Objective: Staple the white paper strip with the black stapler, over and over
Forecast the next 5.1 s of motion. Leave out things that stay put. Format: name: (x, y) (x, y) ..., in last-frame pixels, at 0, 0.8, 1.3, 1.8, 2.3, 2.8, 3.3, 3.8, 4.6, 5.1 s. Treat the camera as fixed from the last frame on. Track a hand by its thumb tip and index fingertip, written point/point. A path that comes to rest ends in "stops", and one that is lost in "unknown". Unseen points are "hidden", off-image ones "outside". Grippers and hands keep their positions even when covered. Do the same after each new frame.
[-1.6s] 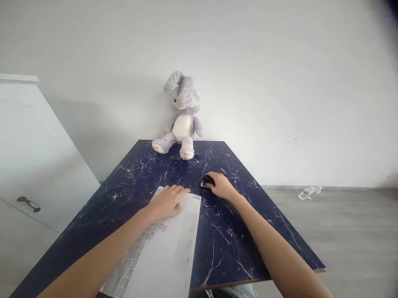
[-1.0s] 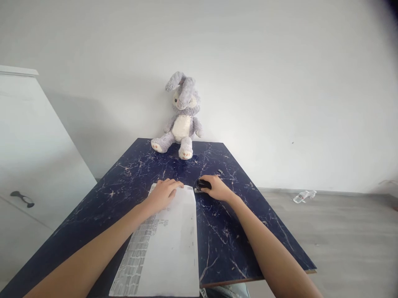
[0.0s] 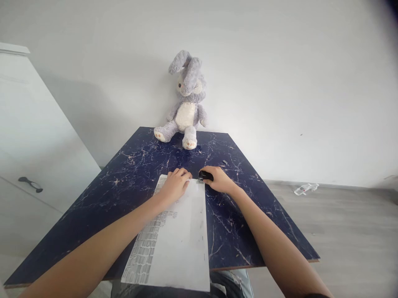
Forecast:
white printed paper: (174, 225) (179, 225) (181, 225) (180, 224) (180, 225) (180, 226) (180, 227) (180, 222) (176, 221) (223, 210)
black stapler: (206, 175) (206, 176) (202, 177) (201, 176) (201, 177) (207, 174) (206, 176) (216, 172) (186, 185) (231, 188)
left hand: (188, 181)/(191, 180) (199, 203)/(205, 188) stops
right hand: (205, 180)/(199, 174) (204, 180)/(200, 174) (202, 170)/(202, 177) (200, 171)/(202, 178) (201, 171)/(202, 178) (197, 173)/(200, 175) (200, 180)/(201, 175) (217, 177)/(218, 171) (189, 190)/(189, 185) (227, 189)/(228, 185)

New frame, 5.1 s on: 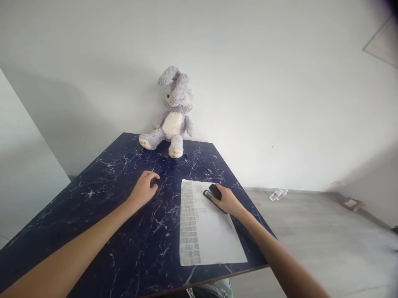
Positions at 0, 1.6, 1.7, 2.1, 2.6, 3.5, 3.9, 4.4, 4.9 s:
white printed paper: (207, 219) (119, 229) (121, 231) (160, 230) (156, 234) (157, 235) (164, 230) (175, 217) (172, 218)
black stapler: (215, 196) (143, 194) (143, 194) (177, 201) (202, 183) (197, 186) (195, 181) (178, 192) (180, 196)
left hand: (155, 185)/(160, 180) (82, 166)/(90, 166) (88, 165)/(97, 167) (150, 177)/(151, 178) (164, 194)/(175, 188) (169, 198)/(176, 195) (171, 213)/(176, 194) (165, 209)/(171, 180) (163, 205)/(171, 185)
right hand: (211, 198)/(212, 193) (135, 190)/(133, 188) (139, 200)/(139, 195) (176, 204)/(176, 201) (204, 185)/(200, 182) (195, 192)/(195, 186) (192, 182)/(195, 180) (177, 197)/(176, 187) (188, 193)/(180, 188)

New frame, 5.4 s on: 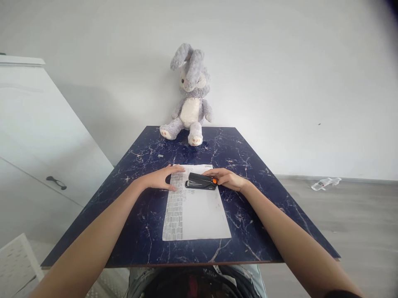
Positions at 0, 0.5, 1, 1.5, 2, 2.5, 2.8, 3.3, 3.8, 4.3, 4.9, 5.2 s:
black stapler: (201, 181) (201, 181) (201, 181) (194, 171) (199, 176) (199, 180) stops
small strip of staples: (160, 156) (160, 156) (160, 156) (160, 156) (160, 156) (160, 156) (160, 156) (166, 158) (172, 162) (180, 166) (183, 177) (183, 177)
left hand: (177, 190)/(185, 170) (172, 184)/(181, 169) (175, 158)/(182, 161) (184, 165)/(188, 167) (172, 156)/(169, 154) (199, 176)/(195, 171) (194, 170)/(192, 165) (162, 161)/(164, 156) (163, 160)/(165, 160) (182, 168)/(184, 165) (186, 180)/(186, 178) (186, 181)/(186, 178)
right hand: (219, 184)/(204, 176) (216, 183)/(203, 176) (206, 186)/(199, 179) (204, 178)/(193, 174) (201, 181)/(199, 175) (202, 180)/(194, 176) (208, 172)/(201, 168) (234, 160)/(235, 162) (241, 158)/(239, 158) (243, 160)/(244, 160) stops

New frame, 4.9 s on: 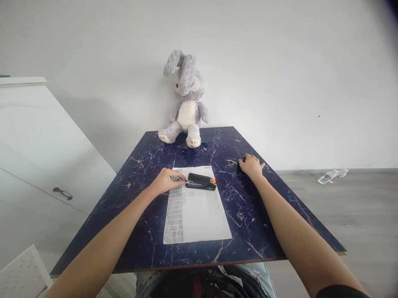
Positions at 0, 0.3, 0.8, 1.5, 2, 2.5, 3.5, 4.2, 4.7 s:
white printed paper: (195, 203) (195, 203) (195, 203) (195, 203) (195, 203) (194, 204) (181, 230) stops
black stapler: (201, 181) (201, 181) (201, 181) (201, 181) (197, 181) (201, 176) (217, 168) stops
left hand: (185, 183)/(186, 180) (185, 184)/(186, 180) (186, 183)/(185, 180) (177, 182)/(181, 181) (184, 180)/(184, 180) (190, 176)/(190, 170) (194, 187)/(200, 187) (191, 189)/(196, 185) (190, 188)/(196, 185)
right hand: (241, 159)/(243, 158) (241, 159)/(243, 158) (240, 159)/(243, 158) (240, 160)/(243, 158) (195, 186)/(197, 182) (201, 176)/(203, 173) (217, 169)/(216, 165) stops

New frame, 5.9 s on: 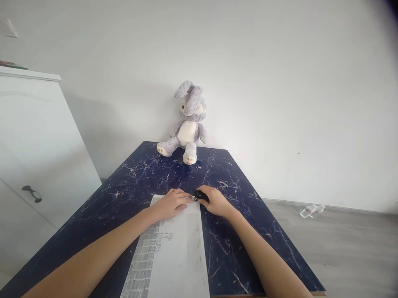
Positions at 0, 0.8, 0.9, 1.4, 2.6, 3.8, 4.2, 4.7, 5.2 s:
white printed paper: (171, 248) (173, 248) (174, 248) (175, 248) (173, 249) (173, 247) (176, 247) (185, 242) (225, 234)
black stapler: (202, 196) (202, 195) (202, 194) (202, 192) (199, 194) (201, 191) (214, 183) (189, 198) (230, 202)
left hand: (186, 205)/(195, 203) (190, 216)/(200, 207) (191, 216)/(200, 208) (191, 216)/(201, 206) (191, 216)/(200, 208) (190, 217)/(200, 207) (190, 209)/(195, 201) (169, 179)/(168, 186) (171, 180)/(170, 186)
right hand: (201, 200)/(196, 194) (201, 198)/(197, 193) (200, 198)/(196, 192) (199, 190)/(199, 193) (199, 188)/(201, 195) (197, 193)/(199, 191) (212, 187)/(215, 184) (191, 205)/(192, 199) (229, 190)/(228, 189)

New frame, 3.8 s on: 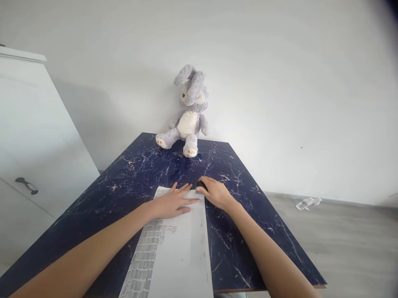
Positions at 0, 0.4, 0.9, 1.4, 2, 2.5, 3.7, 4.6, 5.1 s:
white printed paper: (173, 242) (175, 242) (185, 237) (226, 228) (225, 228) (147, 222) (175, 224) (181, 227) (181, 227)
black stapler: (202, 185) (216, 177) (189, 192) (232, 197) (227, 195) (158, 184) (185, 188) (190, 190) (188, 191)
left hand: (190, 211)/(200, 201) (190, 204)/(195, 196) (169, 173)/(167, 180) (170, 173)/(169, 179) (145, 160)/(147, 165) (118, 160)/(121, 163) (162, 172)/(166, 173) (182, 200)/(184, 182) (182, 202)/(185, 186)
right hand: (198, 187)/(200, 185) (213, 181)/(216, 178) (191, 200)/(193, 193) (231, 184)/(230, 183) (218, 184)/(212, 177) (155, 174)/(147, 169) (191, 202)/(194, 194) (194, 193)/(190, 183) (204, 192)/(193, 178)

